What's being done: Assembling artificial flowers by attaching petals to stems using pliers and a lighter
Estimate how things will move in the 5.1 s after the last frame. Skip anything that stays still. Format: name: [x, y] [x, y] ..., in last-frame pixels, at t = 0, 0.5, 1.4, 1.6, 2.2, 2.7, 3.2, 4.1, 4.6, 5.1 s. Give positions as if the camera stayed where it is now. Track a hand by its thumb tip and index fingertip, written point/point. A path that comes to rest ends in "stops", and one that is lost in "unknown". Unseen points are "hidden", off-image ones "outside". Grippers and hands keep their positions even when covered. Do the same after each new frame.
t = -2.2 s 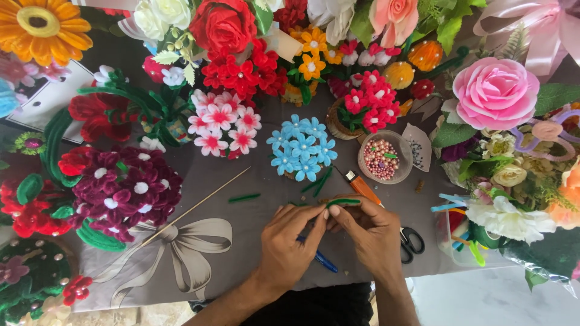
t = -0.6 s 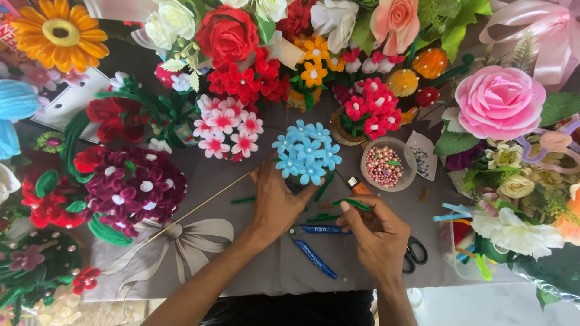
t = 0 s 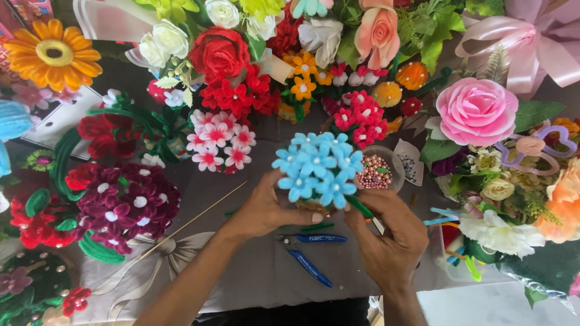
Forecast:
blue flower bouquet in small brown pot: [317, 172] [313, 174] [316, 174] [316, 175] [311, 168] [312, 168] [311, 168] [309, 167] stops
folded green pipe cleaner leaf: [360, 206] hidden hidden hidden [320, 195] [322, 195] [323, 195] [320, 194] [317, 185] [318, 186]
left hand: [320, 216]/[321, 177] [313, 216]/[317, 174] [310, 215]/[313, 166] [308, 216]/[312, 170] [310, 209]/[314, 165] [312, 209]/[313, 165] [312, 207]/[312, 159] [311, 207]/[309, 164] [310, 203]/[307, 156] [308, 203]/[294, 152]
right hand: [347, 204]/[350, 199] [333, 202]/[335, 195] [329, 203]/[339, 218] [331, 204]/[339, 216] [327, 201]/[327, 196] [328, 195]/[335, 211] [329, 197]/[347, 216] [316, 191]/[318, 192] [327, 187]/[329, 185] [328, 190]/[331, 197]

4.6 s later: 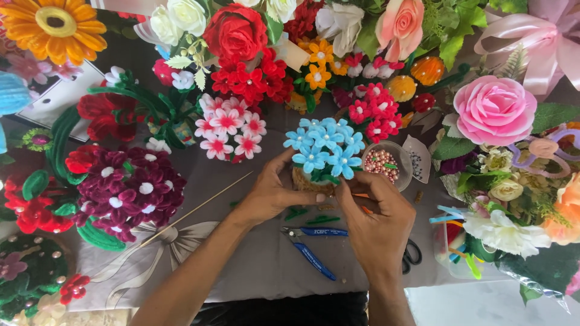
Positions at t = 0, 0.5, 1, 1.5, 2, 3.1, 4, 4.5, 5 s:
left hand: [323, 198]/[319, 149] [320, 198]/[303, 145] [317, 202]/[314, 152] [325, 203]/[322, 150] [323, 200]/[318, 148] [320, 199]/[314, 150] [307, 192]/[315, 159] [301, 193]/[313, 170] [311, 198]/[321, 163]
right hand: [342, 183]/[344, 181] [343, 185]/[345, 193] [338, 185]/[341, 195] [338, 181]/[340, 192] [338, 185]/[339, 192] [328, 183]/[328, 184] [343, 189]/[351, 167] [338, 189]/[337, 183] [328, 190]/[327, 185]

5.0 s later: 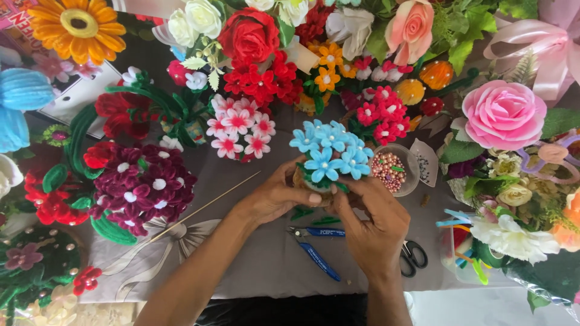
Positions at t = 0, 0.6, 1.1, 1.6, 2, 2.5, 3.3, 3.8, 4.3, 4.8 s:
folded green pipe cleaner leaf: [341, 186] [341, 185] [325, 188] hidden hidden hidden hidden hidden hidden hidden
left hand: [318, 196]/[329, 163] [313, 197]/[319, 171] [310, 199]/[308, 159] [325, 196]/[320, 174] [329, 195]/[330, 155] [330, 194]/[327, 162] [329, 192]/[328, 156] [328, 192]/[325, 161] [325, 192]/[310, 147] [314, 188]/[319, 142]
right hand: [336, 188]/[335, 183] [336, 188]/[336, 182] [335, 195]/[340, 184] [331, 195]/[339, 192] [336, 186]/[341, 187] [332, 187]/[338, 188] [328, 185]/[337, 189] [327, 187]/[342, 183] [327, 201]/[341, 198] [326, 202]/[358, 161]

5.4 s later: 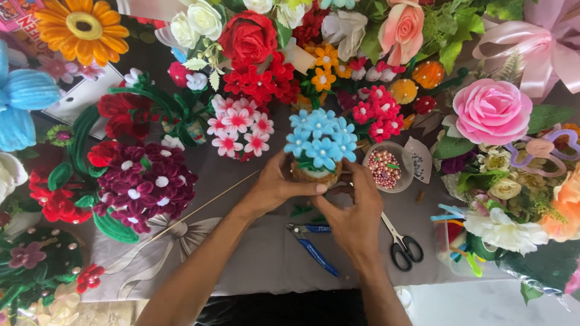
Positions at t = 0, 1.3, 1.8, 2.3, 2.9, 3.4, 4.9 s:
short green pipe cleaner piece: [317, 218] [317, 218] [334, 207] [323, 224] [306, 222] [313, 224] [350, 214]
orange lighter: [360, 188] [360, 188] [360, 188] [360, 188] [360, 188] [360, 188] [379, 214]
left hand: [323, 190]/[318, 148] [319, 188]/[306, 143] [297, 195]/[285, 158] [312, 238]/[321, 228] [299, 235]/[307, 226] [307, 238]/[314, 225] [331, 225]/[335, 229]
right hand: [312, 187]/[340, 159] [344, 222]/[336, 211] [350, 219]/[350, 219] [332, 237]/[325, 226] [325, 240]/[323, 223] [330, 237]/[324, 230] [364, 226]/[360, 209]

